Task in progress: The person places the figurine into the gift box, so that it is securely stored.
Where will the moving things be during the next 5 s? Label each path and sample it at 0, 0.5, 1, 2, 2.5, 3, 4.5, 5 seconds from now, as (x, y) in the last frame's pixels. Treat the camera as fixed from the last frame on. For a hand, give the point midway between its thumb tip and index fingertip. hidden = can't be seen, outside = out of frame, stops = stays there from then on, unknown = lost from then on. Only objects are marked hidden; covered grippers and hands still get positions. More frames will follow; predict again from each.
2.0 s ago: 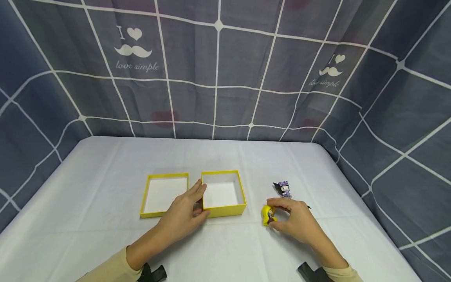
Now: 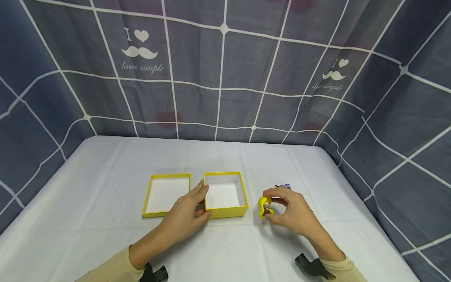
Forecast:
yellow-haired girl figurine: (265, 207) (263, 201) (258, 197) (243, 196) (232, 195) (224, 194) (215, 200) (212, 201)
right hand: (264, 209) (262, 202) (256, 198) (240, 198) (228, 197) (221, 196) (212, 203) (210, 204)

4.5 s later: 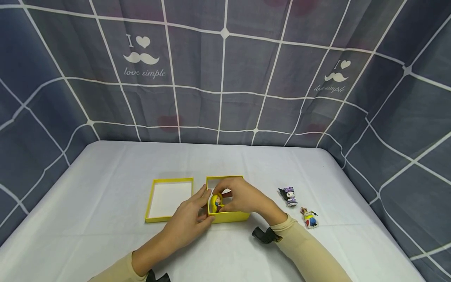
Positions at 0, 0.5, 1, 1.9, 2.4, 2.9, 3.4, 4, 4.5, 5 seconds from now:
right hand: (214, 207) (213, 208) (213, 208) (213, 210) (215, 206) (229, 202) (242, 199) (255, 195) (264, 193) (273, 193)

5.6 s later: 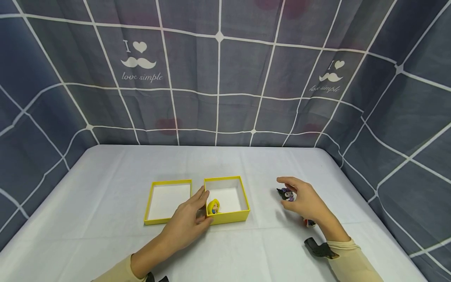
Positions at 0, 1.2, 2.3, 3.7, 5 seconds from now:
purple and black Kuromi figurine: (287, 195) (287, 197) (282, 196) (260, 186) (234, 191)
right hand: (279, 192) (290, 198) (283, 198) (263, 188) (236, 191)

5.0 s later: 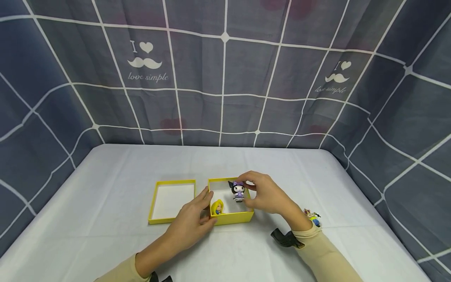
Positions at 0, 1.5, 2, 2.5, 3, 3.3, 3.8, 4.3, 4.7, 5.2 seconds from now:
purple and black Kuromi figurine: (238, 191) (227, 195) stops
right hand: (240, 192) (226, 197) (225, 198) (225, 197) (230, 194) (241, 193) (262, 196) (282, 201) (296, 206) (305, 213)

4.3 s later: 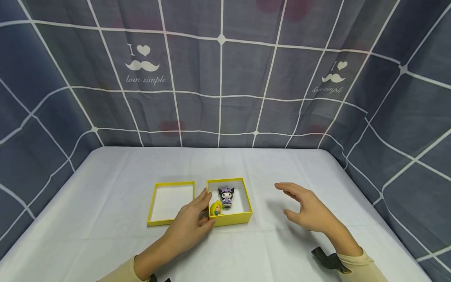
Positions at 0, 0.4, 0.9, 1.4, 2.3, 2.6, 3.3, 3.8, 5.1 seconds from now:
multicolored figurine in yellow and blue: (310, 218) (310, 218) (310, 218) (310, 218) (310, 218) (310, 219) (309, 220) (307, 217) (287, 203)
right hand: (280, 201) (294, 206) (303, 213) (312, 217) (310, 221) (310, 222) (308, 225) (306, 223) (285, 209)

